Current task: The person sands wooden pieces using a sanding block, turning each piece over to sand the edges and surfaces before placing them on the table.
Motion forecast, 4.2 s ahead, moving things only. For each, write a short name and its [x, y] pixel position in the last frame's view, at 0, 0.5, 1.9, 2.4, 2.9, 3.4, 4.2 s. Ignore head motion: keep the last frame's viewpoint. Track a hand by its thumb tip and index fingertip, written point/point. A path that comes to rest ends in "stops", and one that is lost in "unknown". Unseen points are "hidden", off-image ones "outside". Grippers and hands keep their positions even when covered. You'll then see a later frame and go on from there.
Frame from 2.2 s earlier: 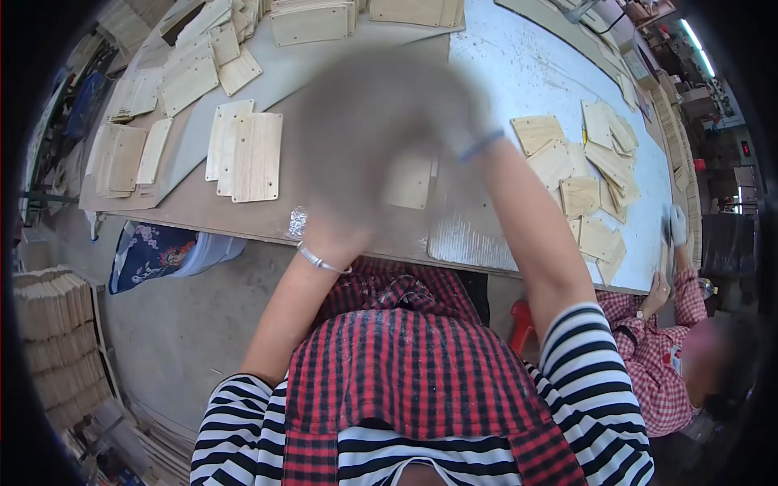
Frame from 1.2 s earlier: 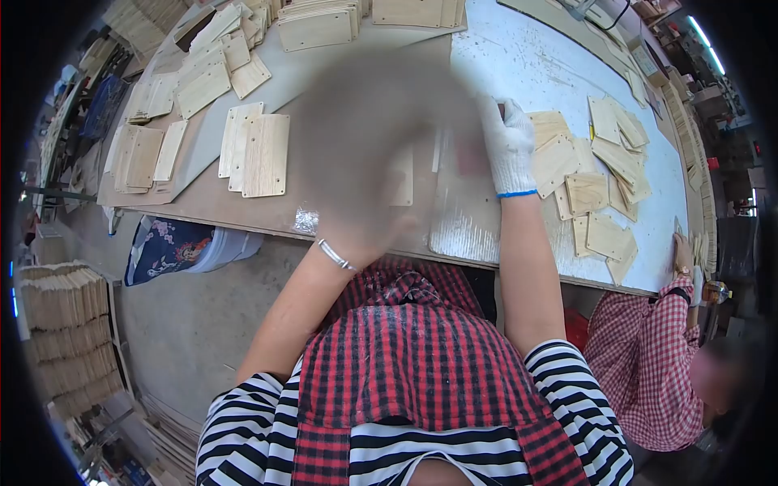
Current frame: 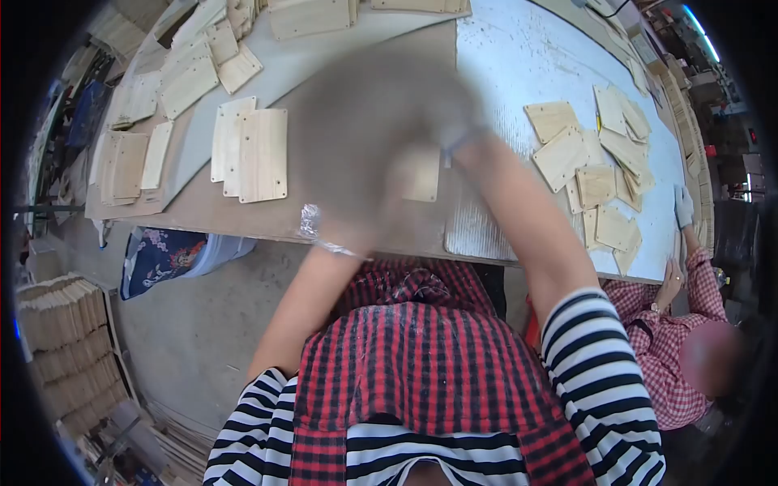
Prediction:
dark red sanding block: [425, 119] [444, 150] [586, 130] [426, 175] [416, 161] [517, 136] [430, 183]
wooden panel with corner holes: [416, 164] [388, 172] [270, 148] stops
wooden panel with corner holes: [562, 158] [562, 158] [429, 167] [405, 166] [396, 165] [413, 175] [405, 169]
left hand: [391, 174]/[376, 131] [356, 177]/[361, 137] [429, 207]/[419, 166] [391, 188]/[384, 157] [362, 196]/[334, 154] [405, 196]/[395, 174] [398, 189]/[384, 158]
right hand: [407, 94]/[408, 81] [442, 91]/[440, 73] [627, 125]/[609, 116] [421, 121]/[423, 87] [390, 132]/[392, 122] [512, 101]/[519, 101] [422, 141]/[421, 107]

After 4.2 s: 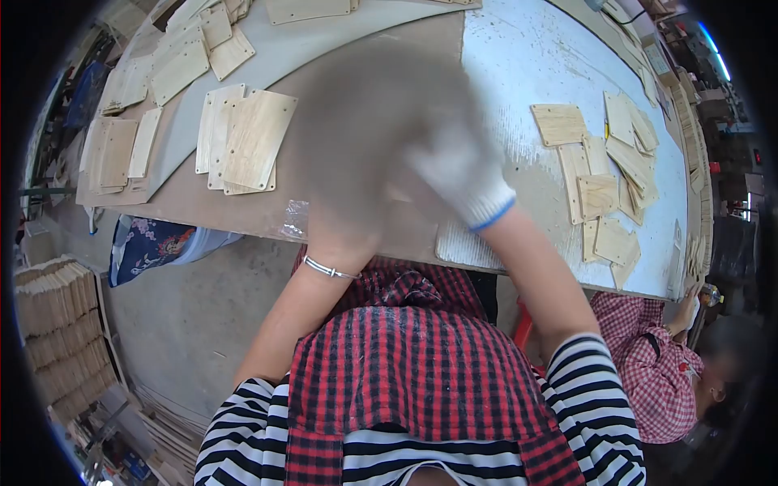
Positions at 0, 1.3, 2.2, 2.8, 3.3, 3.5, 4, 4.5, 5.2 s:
dark red sanding block: [425, 185] [610, 135] [564, 126] [433, 150] [484, 92] [525, 107] [505, 106] [444, 96] [411, 183]
wooden panel with corner holes: [399, 168] hidden [254, 138] stops
wooden panel with corner holes: [558, 124] [578, 131] [414, 156] [411, 168] [419, 159] [406, 164] [414, 163] [415, 164] [396, 155]
left hand: [390, 189]/[376, 155] [555, 139]/[569, 100] [416, 194]/[397, 148] [379, 195]/[362, 143] [411, 187]/[397, 153] [407, 186]/[399, 154] [403, 196]/[397, 167] [385, 188]/[376, 163] [328, 170]/[298, 127]
right hand: [419, 139]/[421, 102] [647, 137]/[635, 127] [597, 107]/[587, 104] [412, 109]/[415, 81] [488, 46]/[490, 54] [564, 84]/[547, 87] [531, 72]/[524, 81] [432, 81]/[434, 60] [395, 139]/[388, 104]

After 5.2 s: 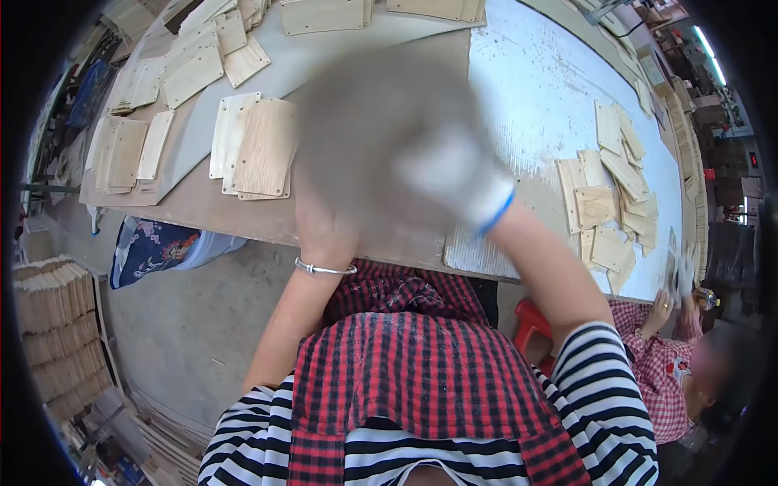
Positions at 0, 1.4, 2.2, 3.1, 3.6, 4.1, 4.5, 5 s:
dark red sanding block: [422, 194] [554, 134] [636, 181] [514, 161] [436, 177] [483, 114] [503, 132] [485, 153]
wooden panel with corner holes: [407, 168] [253, 135] [230, 149] stops
wooden panel with corner holes: [594, 207] [594, 207] [593, 202] [426, 170] [411, 176] [424, 175] [420, 180] [424, 174]
left hand: [347, 181]/[318, 138] [280, 174]/[261, 131] [595, 217]/[599, 199] [411, 212]/[398, 169] [393, 206]/[380, 162] [430, 208]/[413, 165] [428, 213]/[421, 177] [407, 198]/[400, 169]
right hand: [408, 153]/[402, 120] [575, 109]/[567, 114] [647, 173]/[654, 176] [534, 129]/[530, 124] [422, 130]/[421, 108] [490, 73]/[486, 80] [534, 100]/[521, 106] [496, 114]/[503, 114]

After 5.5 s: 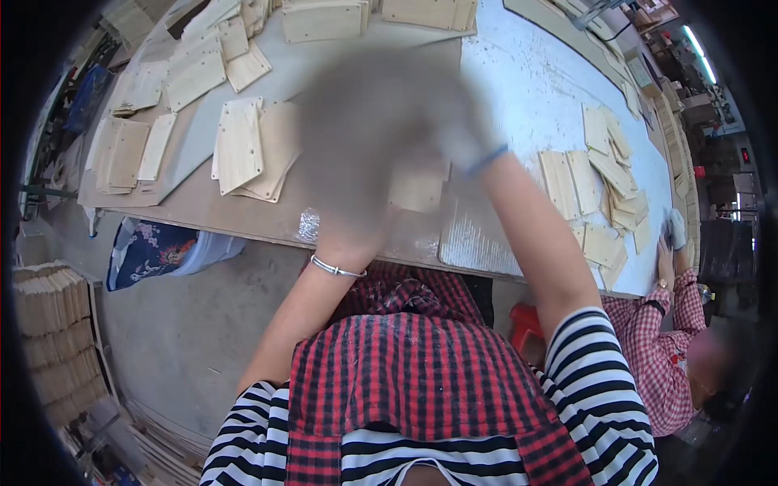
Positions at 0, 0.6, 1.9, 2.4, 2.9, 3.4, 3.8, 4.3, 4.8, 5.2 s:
dark red sanding block: [438, 131] [402, 174] [606, 157] [577, 146] [520, 159] [445, 103] [439, 94] [507, 119] [497, 118] [426, 188]
wooden panel with corner holes: [417, 174] [270, 155] stops
wooden panel with corner holes: [558, 185] [558, 185] [553, 188] [439, 167] [428, 169] [417, 172] [420, 175] [435, 184] [441, 172] [411, 172]
left hand: [393, 198]/[382, 153] [383, 196]/[325, 139] [540, 204]/[551, 169] [456, 176]/[428, 134] [387, 195]/[388, 174] [400, 202]/[388, 162] [394, 185]/[384, 158] [434, 200]/[427, 164] [425, 203]/[417, 174] [403, 206]/[386, 172]
right hand: [402, 99]/[405, 90] [396, 126]/[416, 112] [633, 157]/[630, 147] [605, 147]/[605, 132] [541, 127]/[531, 124] [415, 96]/[427, 71] [422, 73]/[439, 58] [539, 97]/[523, 103] [528, 92]/[515, 95] [415, 148]/[417, 127]

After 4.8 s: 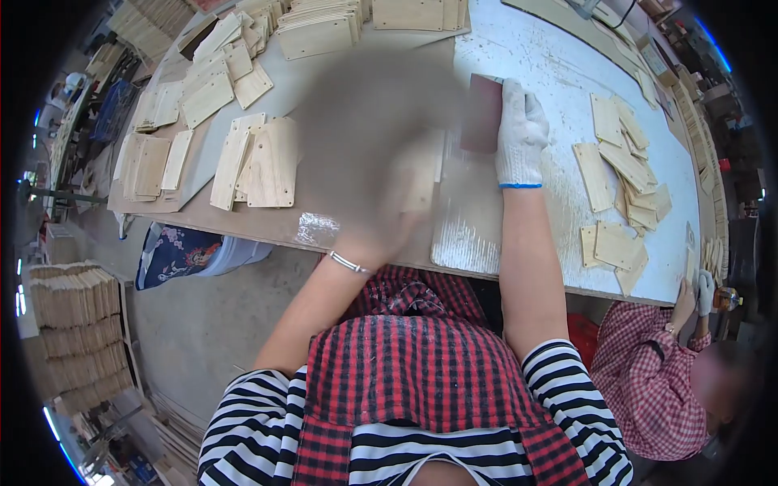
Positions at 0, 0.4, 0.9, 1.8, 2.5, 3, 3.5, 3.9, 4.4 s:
dark red sanding block: [483, 114] [409, 191] [394, 195] [389, 172] [429, 161] [414, 173] [404, 117] [478, 114] [652, 176]
wooden panel with corner holes: [415, 174] [380, 175] [364, 173] [364, 173] [378, 182] [362, 184] [381, 177] [347, 171] [263, 154]
left hand: [413, 206]/[402, 177] [390, 209]/[373, 177] [334, 191]/[296, 152] [334, 187]/[294, 153] [393, 206]/[365, 165] [389, 199]/[359, 159] [391, 200]/[365, 163] [345, 185]/[315, 157] [539, 179]/[543, 155]
right hand: [511, 83]/[500, 89] [394, 152]/[398, 131] [391, 162]/[398, 143] [355, 126]/[355, 122] [404, 140]/[409, 116] [387, 131]/[398, 129] [391, 96]/[396, 85] [469, 90]/[487, 81] [665, 176]/[651, 169]

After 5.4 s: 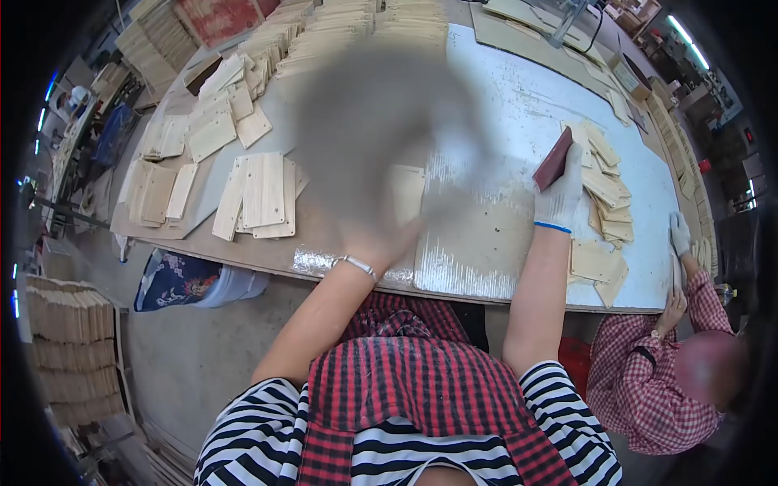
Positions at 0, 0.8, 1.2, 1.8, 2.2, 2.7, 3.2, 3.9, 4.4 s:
dark red sanding block: [553, 159] [448, 200] [385, 194] [405, 142] [397, 195] [402, 214] [406, 215] [403, 150] [434, 162]
wooden panel with corner holes: [405, 198] [389, 206] [381, 211] [388, 210] [385, 214] [384, 221] [383, 221] [385, 213] [393, 214]
left hand: [413, 218]/[384, 184] [382, 247]/[366, 192] [376, 239]/[340, 188] [349, 221]/[333, 195] [373, 239]/[353, 200] [371, 241]/[352, 208] [373, 241]/[352, 208] [370, 239]/[351, 206] [389, 231]/[380, 210]
right hand: [579, 147]/[565, 133] [459, 160]/[468, 157] [377, 171]/[390, 156] [384, 132]/[387, 130] [375, 170]/[378, 157] [384, 180]/[392, 158] [382, 181]/[391, 160] [391, 161]/[392, 143] [433, 132]/[443, 132]

